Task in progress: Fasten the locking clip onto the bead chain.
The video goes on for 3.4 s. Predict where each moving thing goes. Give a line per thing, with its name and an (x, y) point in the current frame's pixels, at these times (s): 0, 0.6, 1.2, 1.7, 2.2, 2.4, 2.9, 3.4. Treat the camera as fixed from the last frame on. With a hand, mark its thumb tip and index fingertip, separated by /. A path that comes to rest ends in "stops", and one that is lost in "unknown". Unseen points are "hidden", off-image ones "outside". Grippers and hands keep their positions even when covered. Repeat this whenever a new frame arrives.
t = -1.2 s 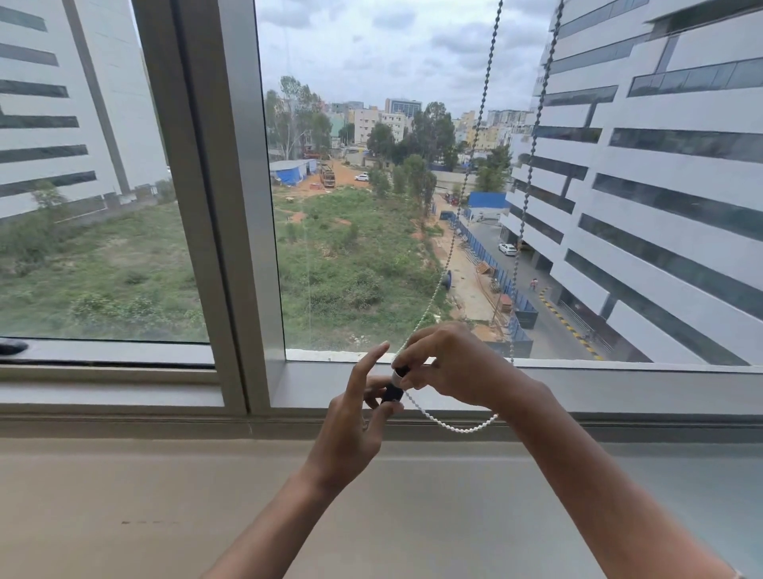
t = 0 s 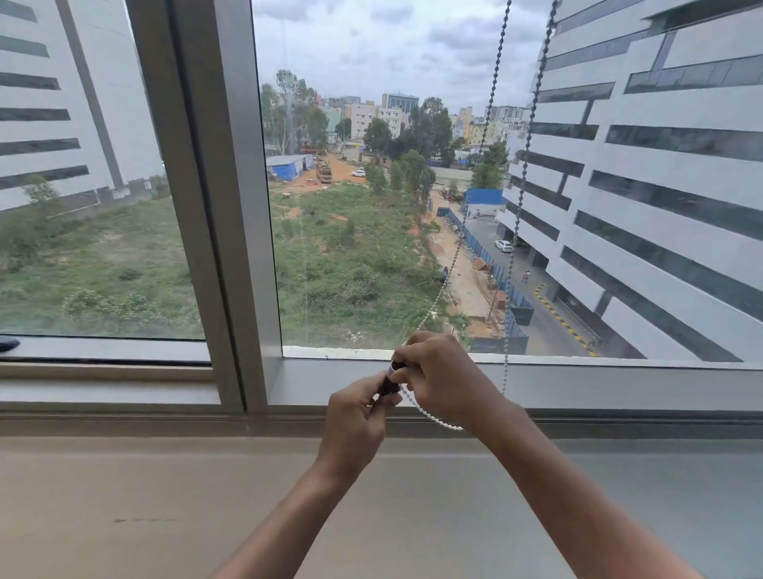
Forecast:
black and clear locking clip: (390, 382) (386, 404) (384, 435) (391, 434) (401, 430) (406, 428) (420, 430) (426, 432)
white bead chain: (457, 257) (447, 249) (424, 240) (423, 242) (433, 241) (439, 241) (445, 243) (445, 245)
left hand: (393, 395)/(402, 376) (392, 414)/(403, 395) (389, 451)/(395, 428) (390, 450)/(401, 433) (395, 448)/(403, 419) (399, 448)/(408, 419) (409, 450)/(421, 424) (412, 456)/(407, 429)
right hand: (401, 370)/(401, 375) (394, 382)/(394, 360) (470, 393)/(464, 388) (397, 444)/(384, 427) (403, 442)/(391, 424) (407, 443)/(397, 423) (417, 445)/(409, 425) (428, 448)/(421, 427)

